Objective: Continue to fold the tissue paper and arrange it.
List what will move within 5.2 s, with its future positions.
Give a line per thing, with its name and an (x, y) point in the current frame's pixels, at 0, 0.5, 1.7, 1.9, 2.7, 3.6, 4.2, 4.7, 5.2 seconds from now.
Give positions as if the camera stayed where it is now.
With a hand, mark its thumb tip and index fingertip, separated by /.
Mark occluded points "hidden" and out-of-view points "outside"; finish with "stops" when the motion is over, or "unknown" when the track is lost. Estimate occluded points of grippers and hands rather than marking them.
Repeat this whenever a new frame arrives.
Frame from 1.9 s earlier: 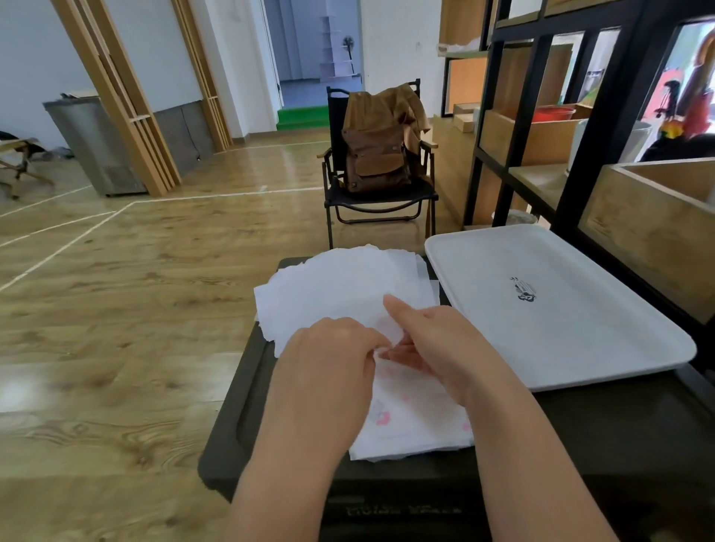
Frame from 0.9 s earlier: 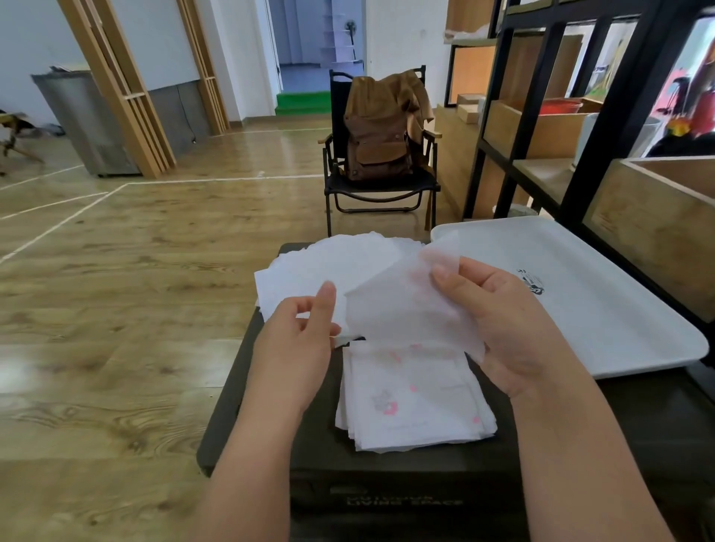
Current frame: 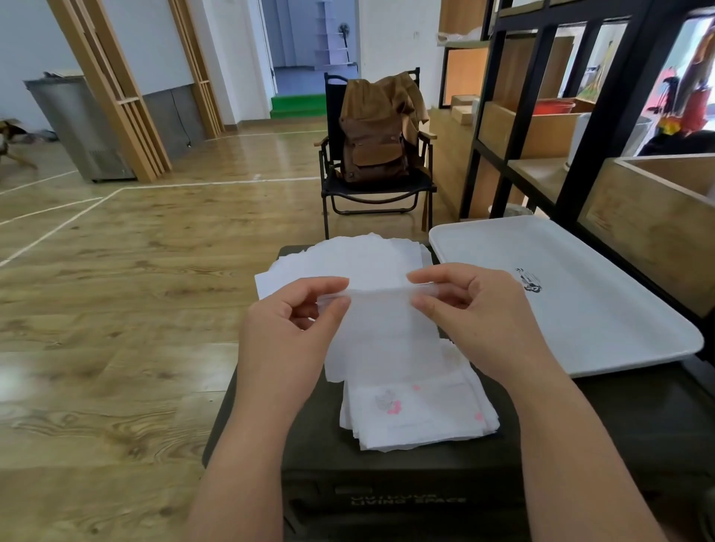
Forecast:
white tissue sheet: (382, 333) (405, 311) (427, 397) stops
white tissue sheet: hidden hidden (357, 297) (357, 297) (351, 298) (389, 297) (383, 327) (375, 294) (413, 308)
left hand: (344, 297)/(348, 279) (358, 288)/(354, 294) (335, 339)/(328, 286) (325, 325)/(337, 295) (306, 299)/(314, 292) (343, 283)/(356, 287) (361, 269)/(368, 267) (352, 265)/(315, 218) (359, 285)/(368, 278)
right hand: (408, 295)/(405, 276) (435, 279)/(435, 285) (417, 311)/(444, 321) (415, 312)/(441, 321) (410, 308)/(427, 310) (423, 253)/(410, 254) (410, 259)/(397, 275) (404, 280)/(404, 279) (424, 276)/(428, 273)

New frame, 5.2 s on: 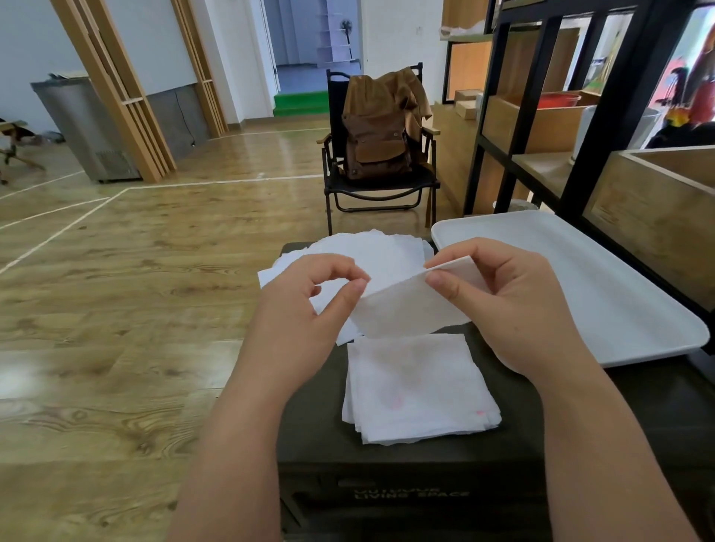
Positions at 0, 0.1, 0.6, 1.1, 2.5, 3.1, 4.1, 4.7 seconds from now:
white tissue sheet: (413, 302) (418, 301) (424, 334) (413, 381) (417, 385) (417, 385) (417, 385) hidden
white tissue sheet: hidden hidden hidden (362, 292) (360, 284) (353, 281) (414, 330) (416, 380)
left hand: (360, 280)/(368, 273) (371, 274)/(369, 279) (369, 290)/(375, 303) (365, 352)/(350, 360) (320, 260)/(325, 254) (319, 250)/(325, 244) (372, 319)/(344, 345) (360, 339)/(333, 368)
right hand: (425, 270)/(429, 267) (431, 267)/(432, 263) (443, 269)/(434, 274) (427, 347)/(439, 349) (401, 314)/(410, 284) (361, 343)/(373, 290) (440, 298)/(442, 306) (442, 350)/(449, 333)

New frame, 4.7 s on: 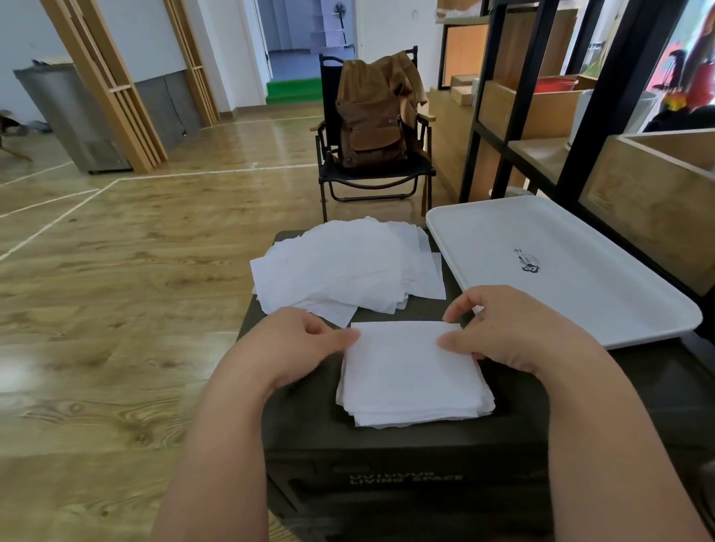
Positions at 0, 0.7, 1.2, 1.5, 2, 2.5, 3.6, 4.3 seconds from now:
white tissue sheet: (352, 272) (352, 272) (346, 279) (333, 275) (332, 287) (332, 285) (363, 296) (395, 296)
left hand: (354, 326)/(326, 356) (318, 293)/(317, 265) (305, 273)/(313, 272) (302, 245)/(305, 239) (330, 255)/(328, 238) (305, 251)/(321, 237) (335, 266)/(339, 254) (351, 269)/(352, 251)
right hand: (436, 337)/(443, 319) (416, 302)/(430, 295) (409, 294)/(416, 286) (395, 287)/(397, 261) (353, 300)/(370, 222) (383, 267)/(375, 244) (413, 249)/(408, 258) (422, 242)/(414, 268)

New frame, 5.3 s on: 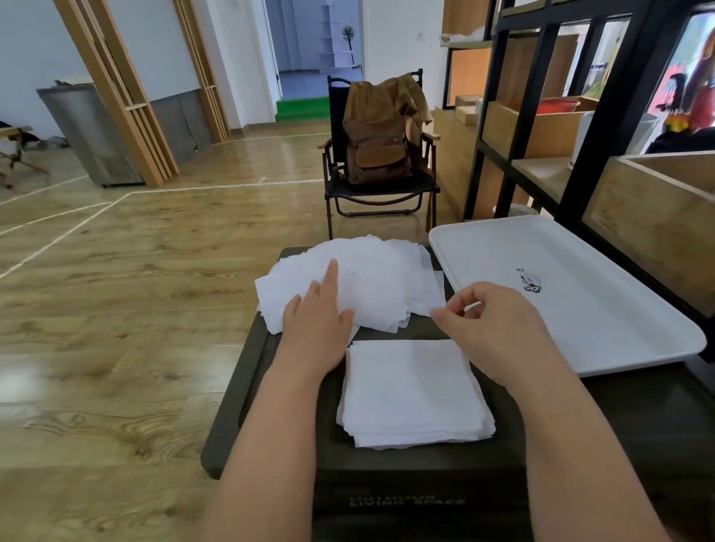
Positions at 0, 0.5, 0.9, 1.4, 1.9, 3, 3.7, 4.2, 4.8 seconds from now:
white tissue sheet: (360, 282) (359, 278) (359, 281) (358, 279) (337, 285) (358, 301) (360, 304) (364, 295) (409, 384)
left hand: (345, 305)/(330, 257) (345, 296)/(342, 296) (326, 308)/(330, 281) (334, 309)/(339, 278) (327, 255)/(335, 273) (342, 269)/(355, 269) (350, 279)/(350, 246) (337, 270)/(342, 269) (377, 347)/(372, 335)
right hand: (431, 306)/(446, 310) (425, 304)/(437, 313) (425, 305)/(437, 316) (424, 303)/(435, 314) (426, 299)/(435, 310) (383, 296)/(384, 277) (390, 293)/(384, 295) (398, 283)/(389, 275) (437, 348)/(449, 370)

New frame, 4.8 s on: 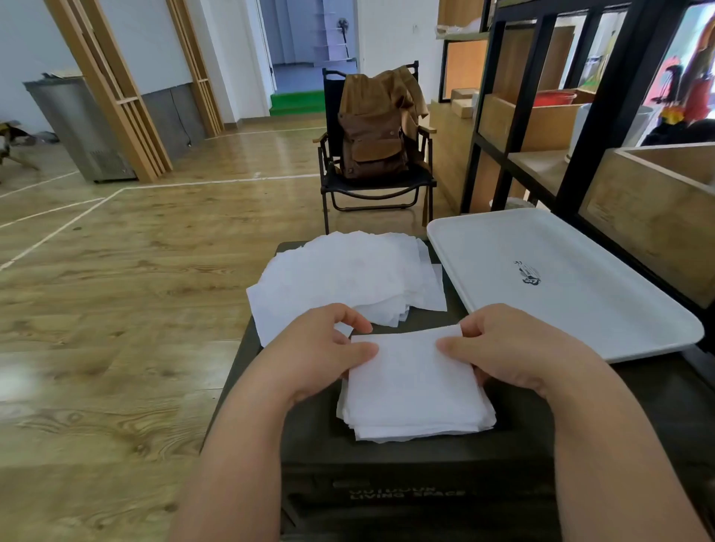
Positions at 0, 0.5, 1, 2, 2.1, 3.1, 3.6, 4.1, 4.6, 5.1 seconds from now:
tissue sheet with pink prints: hidden (358, 270) (357, 284) (367, 298) (374, 298) (382, 304) (396, 321) (409, 373) stops
left hand: (376, 341)/(372, 329) (342, 292)/(316, 251) (340, 281)/(321, 321) (339, 265)/(343, 238) (347, 268)/(355, 246) (348, 267)/(348, 270) (363, 266)/(354, 252) (367, 335)/(356, 318) (348, 311)/(340, 267) (327, 254)/(311, 301)
right hand: (437, 341)/(448, 363) (442, 313)/(461, 327) (427, 296)/(440, 308) (412, 268)/(417, 240) (408, 267)/(414, 240) (412, 264)/(414, 272) (433, 249)/(430, 277) (428, 310)/(444, 334) (430, 293)/(443, 301) (418, 291)/(423, 299)

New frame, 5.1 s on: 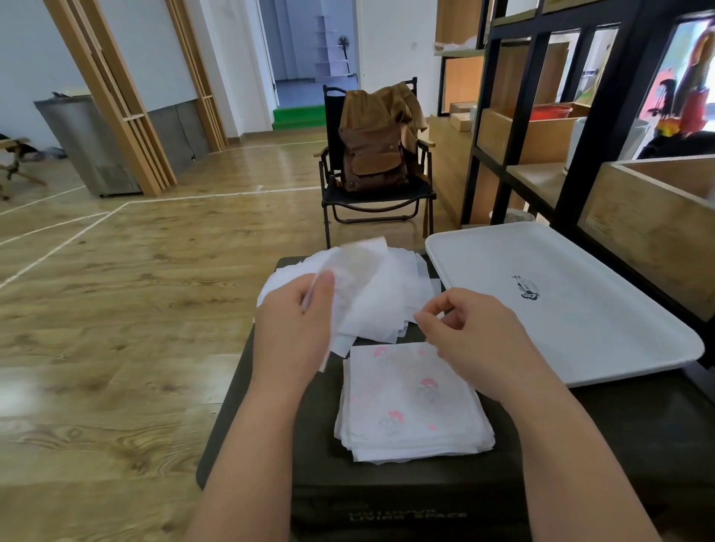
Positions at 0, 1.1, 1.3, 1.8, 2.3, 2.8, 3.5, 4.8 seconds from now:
white tissue sheet: (344, 288) (375, 327) (379, 320) (408, 363) (412, 394) stops
left hand: (324, 272)/(308, 319) (340, 298)/(348, 289) (349, 294)/(344, 290) (359, 328)/(362, 322) (328, 317)/(322, 289) (334, 327)/(350, 307) (322, 311)/(338, 294) (318, 320)/(339, 287)
right hand: (415, 308)/(420, 316) (410, 296)/(409, 289) (415, 279)/(421, 285) (437, 306)/(437, 328) (442, 315)/(460, 326) (418, 300)/(421, 311) (416, 296)/(416, 308) (418, 295)/(418, 305)

